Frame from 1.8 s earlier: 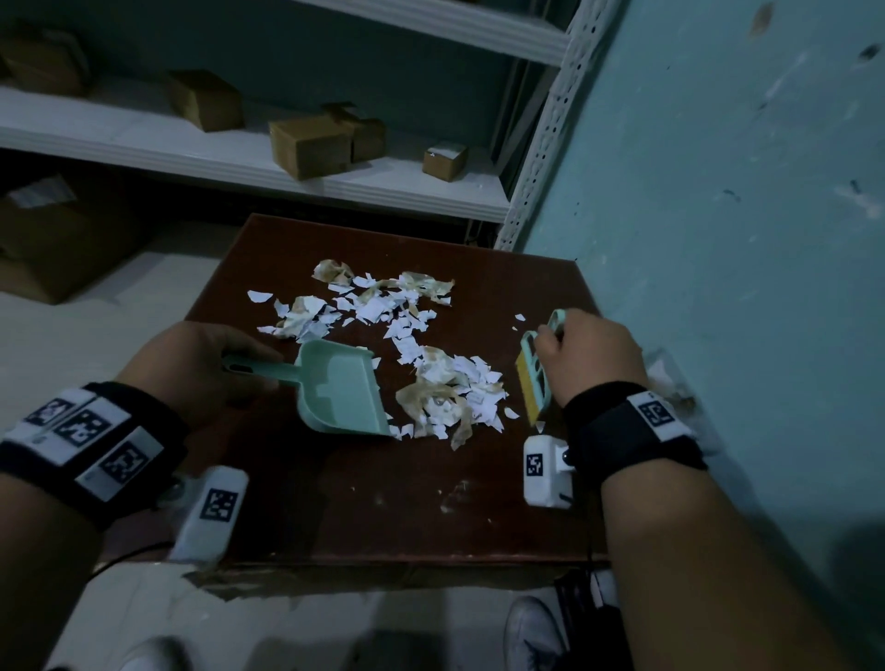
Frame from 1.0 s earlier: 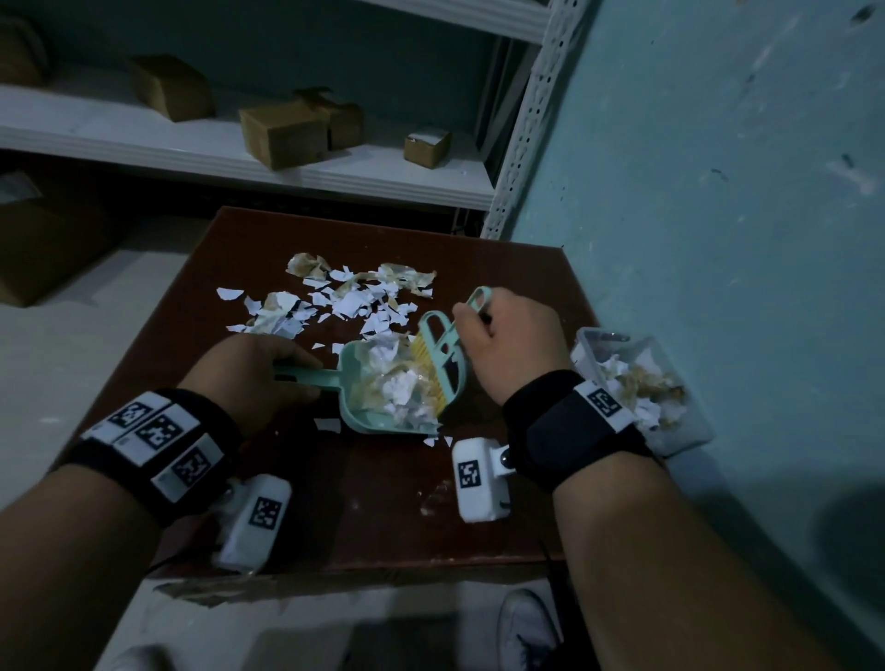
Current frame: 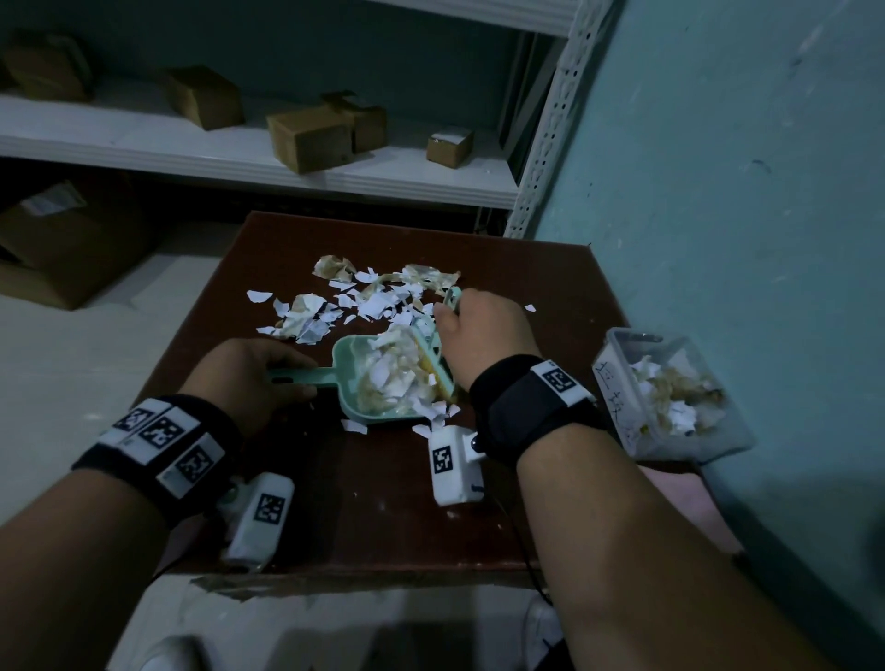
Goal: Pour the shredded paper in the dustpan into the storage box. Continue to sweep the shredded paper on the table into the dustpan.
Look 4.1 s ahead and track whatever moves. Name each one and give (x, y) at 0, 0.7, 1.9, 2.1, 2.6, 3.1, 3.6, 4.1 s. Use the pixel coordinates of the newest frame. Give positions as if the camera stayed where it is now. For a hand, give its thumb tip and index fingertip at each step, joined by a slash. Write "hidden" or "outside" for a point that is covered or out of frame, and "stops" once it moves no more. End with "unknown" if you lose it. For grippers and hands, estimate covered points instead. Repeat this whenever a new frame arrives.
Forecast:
mint green dustpan: (373, 379) (468, 362) (652, 355) (642, 343) (646, 344) (594, 320) (433, 322) (315, 346)
small green brush with yellow bristles: (434, 357) (615, 321) (716, 357) (728, 348) (725, 355) (720, 327) (568, 336) (452, 338)
shredded paper scraps: (398, 372) (498, 360) (533, 308) stops
left hand: (312, 386)/(320, 367) (401, 379)/(403, 354) (613, 335)/(619, 317) (604, 323)/(606, 305) (604, 322)/(608, 300) (541, 313)/(543, 286) (365, 339)/(363, 308) (243, 367)/(239, 344)
right hand: (441, 300)/(460, 329) (672, 256)/(656, 300) (785, 296)/(767, 326) (800, 289)/(784, 322) (795, 291)/(781, 322) (812, 268)/(797, 313) (625, 266)/(618, 307) (495, 269)/(496, 307)

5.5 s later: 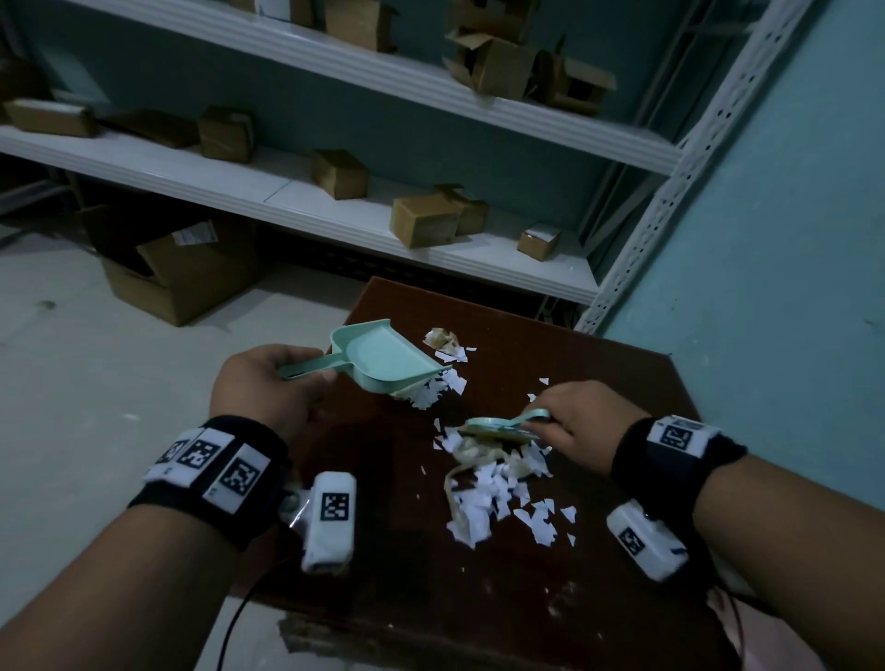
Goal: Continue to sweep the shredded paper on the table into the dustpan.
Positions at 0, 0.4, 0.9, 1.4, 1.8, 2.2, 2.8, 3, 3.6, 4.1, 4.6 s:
mint green dustpan: (379, 357) (367, 353) (347, 333) (349, 337) (329, 318) (333, 321) (362, 339) (371, 340) (374, 347) (393, 354) (402, 353)
small green brush with yellow bristles: (501, 427) (501, 335) (432, 347) (462, 406) (416, 331) (404, 394) (499, 361) (506, 345) (481, 386) (557, 361) (535, 416)
left hand: (332, 370)/(324, 353) (320, 365)/(312, 349) (299, 349)/(287, 332) (303, 353)/(290, 338) (287, 339)/(271, 326) (287, 340)/(271, 325) (320, 354)/(308, 341) (329, 352)/(317, 340) (335, 359)/(325, 348) (353, 364)/(343, 352) (361, 363)/(353, 351)
right hand: (524, 420)/(520, 419) (515, 320)/(529, 335) (456, 348)/(453, 351) (499, 411)/(480, 405) (435, 330)/(432, 331) (440, 390)/(421, 389) (529, 367)/(518, 366) (532, 345)/(528, 350) (508, 380)/(501, 386) (584, 359)/(580, 367) (562, 408)/(557, 416)

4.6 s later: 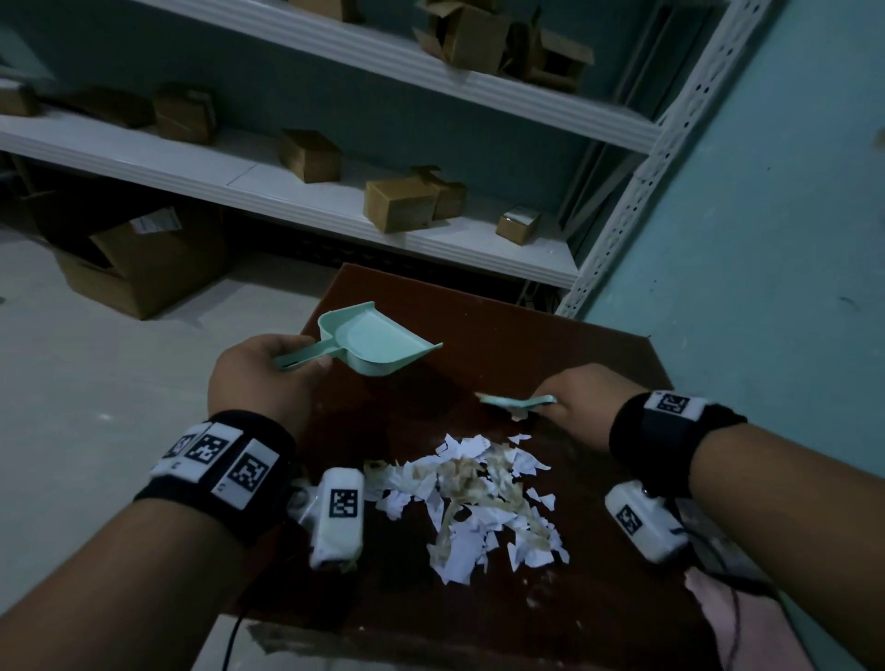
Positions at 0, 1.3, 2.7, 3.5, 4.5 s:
mint green dustpan: (369, 342) (353, 414) (462, 472) (374, 477) (389, 470)
small green brush with yellow bristles: (512, 403) (497, 481) (530, 463) (594, 549) (521, 538)
shredded paper scraps: (474, 499) (500, 539) (494, 500) (496, 529) (469, 493)
left hand: (325, 353)/(316, 341) (292, 422)/(294, 402) (401, 468)/(416, 450) (305, 476)/(319, 444) (322, 468)/(333, 448)
right hand: (539, 394)/(534, 403) (562, 458)/(545, 483) (569, 422)/(567, 449) (617, 491)/(636, 532) (562, 477)/(562, 495)

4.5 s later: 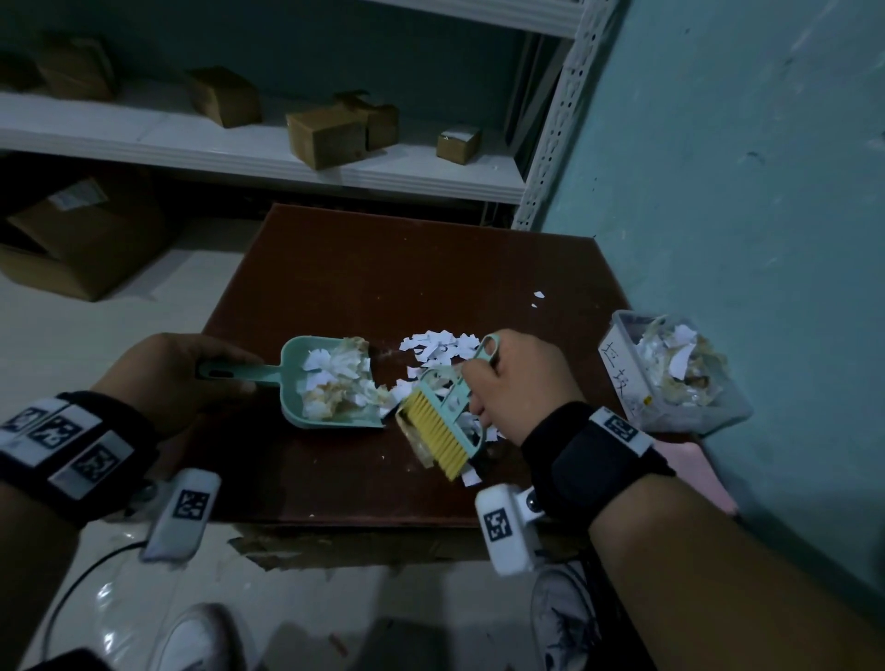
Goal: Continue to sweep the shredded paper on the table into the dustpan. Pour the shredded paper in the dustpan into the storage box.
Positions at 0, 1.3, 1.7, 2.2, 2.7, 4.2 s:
mint green dustpan: (322, 382) (396, 384) (462, 347) (624, 337) (668, 346) (667, 318)
small green brush with yellow bristles: (444, 418) (465, 367) (561, 333) (742, 323) (789, 316) (744, 352)
shredded paper scraps: (394, 387) (407, 376) (463, 344) (616, 334) (659, 351) (459, 355)
left hand: (254, 387)/(259, 367) (334, 390)/(340, 369) (390, 364)/(396, 339) (561, 334)/(566, 313) (629, 321)/(624, 302) (652, 286)/(650, 266)
right hand: (477, 358)/(479, 375) (509, 318)/(499, 339) (612, 285)/(600, 312) (822, 278)/(812, 313) (849, 288)/(853, 313) (785, 311)/(799, 340)

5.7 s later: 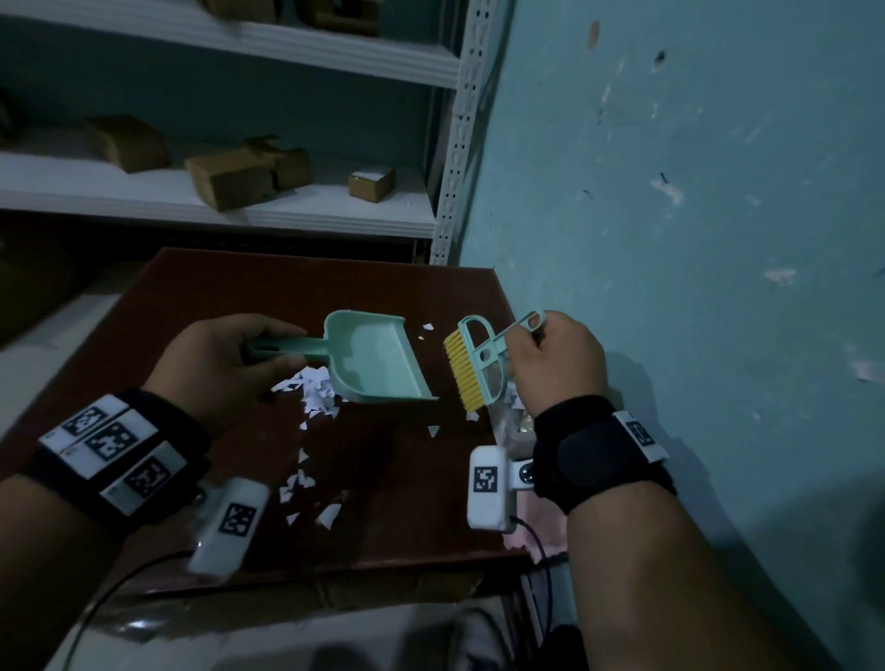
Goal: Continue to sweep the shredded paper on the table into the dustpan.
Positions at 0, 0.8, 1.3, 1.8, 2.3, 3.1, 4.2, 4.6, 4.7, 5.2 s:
mint green dustpan: (368, 357) (250, 372) (248, 368) (236, 353) (181, 363) (89, 344) (130, 349) (148, 351) (151, 351) (160, 352)
small green brush with yellow bristles: (476, 361) (405, 407) (415, 339) (424, 315) (339, 394) (273, 407) (283, 405) (276, 474) (318, 441) (289, 509)
left hand: (305, 363)/(309, 337) (186, 383)/(187, 358) (187, 378)/(189, 355) (178, 363)/(179, 342) (115, 371)/(116, 350) (22, 353)/(18, 341) (67, 354)/(64, 341) (85, 355)/(82, 341) (91, 355)/(87, 341) (102, 356)/(98, 341)
right hand: (527, 323)/(531, 352) (422, 360)/(432, 379) (432, 301)/(445, 323) (425, 304)/(452, 314) (355, 360)/(372, 379) (318, 358)/(318, 375) (344, 349)/(340, 362) (311, 408)/(312, 423) (352, 379)/(354, 393) (311, 446)/(319, 454)

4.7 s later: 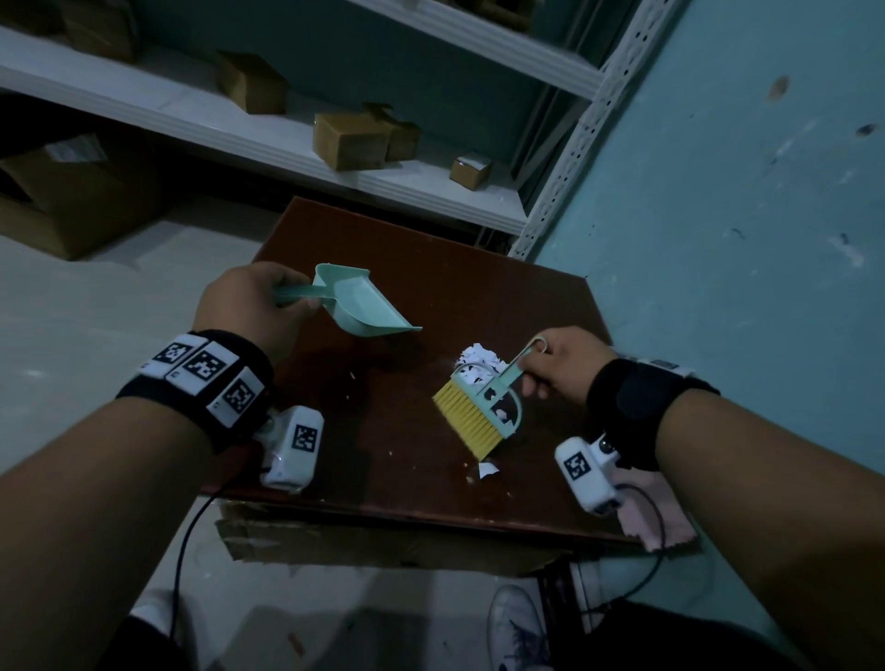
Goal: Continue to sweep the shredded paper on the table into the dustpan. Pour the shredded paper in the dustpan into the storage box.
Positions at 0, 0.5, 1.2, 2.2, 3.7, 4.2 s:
mint green dustpan: (357, 300) (363, 303) (398, 359) (432, 366) (425, 386) (427, 373)
small green brush with yellow bristles: (481, 410) (482, 464) (543, 365) (504, 342) (480, 376) (496, 342)
shredded paper scraps: (480, 369) (480, 369) (480, 369) (442, 375) (432, 393) (428, 381)
left hand: (314, 294)/(305, 280) (321, 297)/(313, 282) (351, 342)/(359, 325) (379, 355)/(398, 341) (364, 384)/(387, 363) (370, 375)/(384, 353)
right hand: (521, 360)/(523, 373) (503, 413)/(514, 422) (582, 331)/(588, 365) (529, 294)/(530, 316) (503, 326)/(506, 354) (549, 298)/(538, 324)

